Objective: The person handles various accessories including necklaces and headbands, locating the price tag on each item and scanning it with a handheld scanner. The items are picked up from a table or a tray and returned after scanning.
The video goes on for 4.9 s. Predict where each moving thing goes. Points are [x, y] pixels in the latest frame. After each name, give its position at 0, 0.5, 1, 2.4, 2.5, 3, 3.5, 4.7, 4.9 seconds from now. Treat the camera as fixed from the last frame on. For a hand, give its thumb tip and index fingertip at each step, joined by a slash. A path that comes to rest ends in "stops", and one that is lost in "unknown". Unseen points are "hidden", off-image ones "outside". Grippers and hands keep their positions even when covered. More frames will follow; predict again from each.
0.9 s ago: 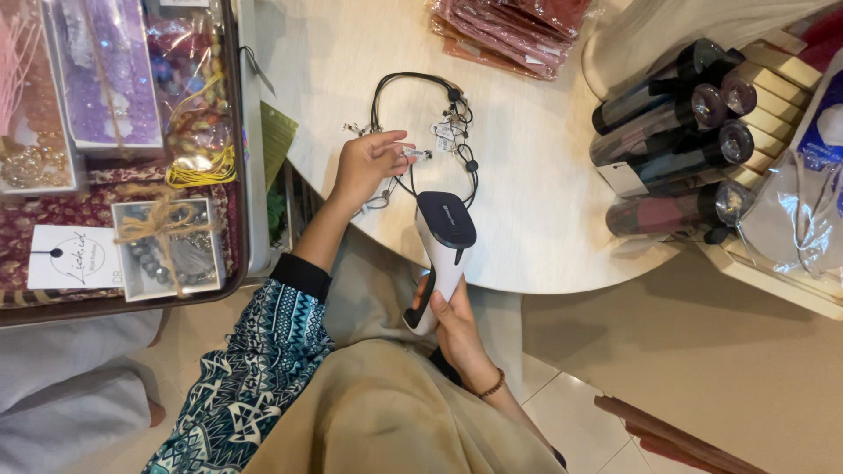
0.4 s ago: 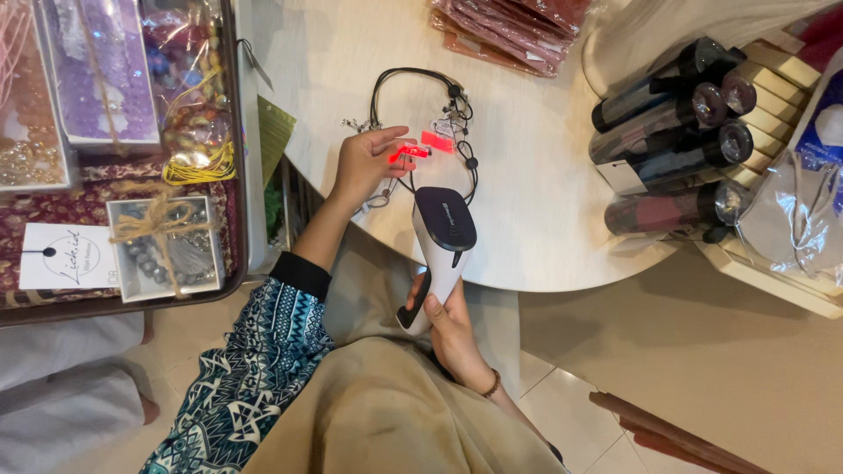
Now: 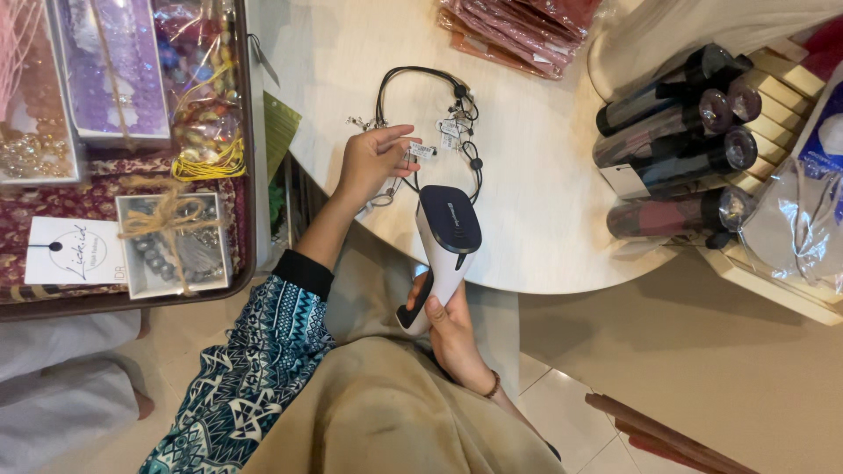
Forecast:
white and black handheld barcode scanner: [443, 253] [517, 218] [524, 210] stops
grey cord necklace with price tag: [391, 183] [390, 174] [491, 233] [439, 258] [444, 259] [436, 235] [464, 253] outside outside
left hand: [406, 145]/[411, 128] [391, 137]/[394, 120] [474, 201]/[487, 168] [459, 281]/[454, 247] [452, 269]/[449, 253] [455, 253]/[447, 239] [472, 286]/[497, 268] outside outside
right hand: [432, 292]/[429, 276] [503, 247]/[530, 213] [478, 239]/[495, 207] [464, 252]/[460, 271] [459, 255]/[458, 270] [445, 251]/[433, 258] [463, 274]/[455, 271] outside outside

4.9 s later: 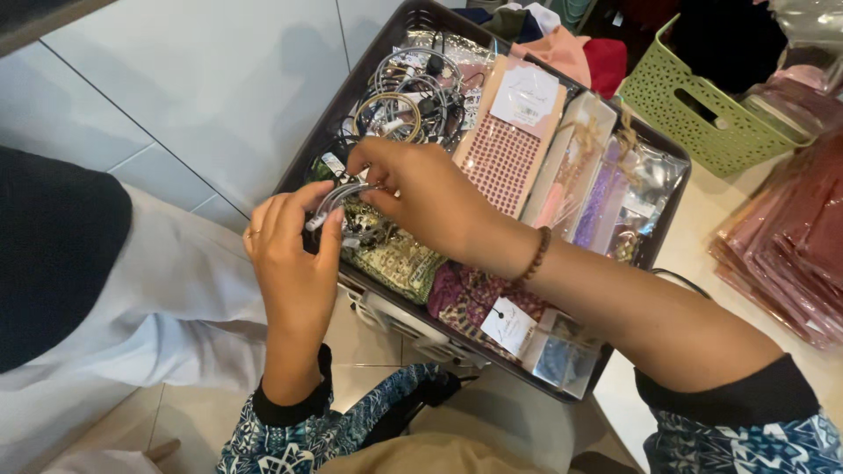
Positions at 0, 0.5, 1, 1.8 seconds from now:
grey cord necklace with price tag: [342, 200] [369, 134] [381, 121] [386, 200]
left hand: [338, 209]/[328, 186] [303, 231]/[283, 193] [314, 231]/[330, 223] [465, 331]/[431, 242]
right hand: [366, 197]/[355, 173] [395, 120]/[383, 112] [390, 93]/[394, 85] [694, 303]/[681, 300]

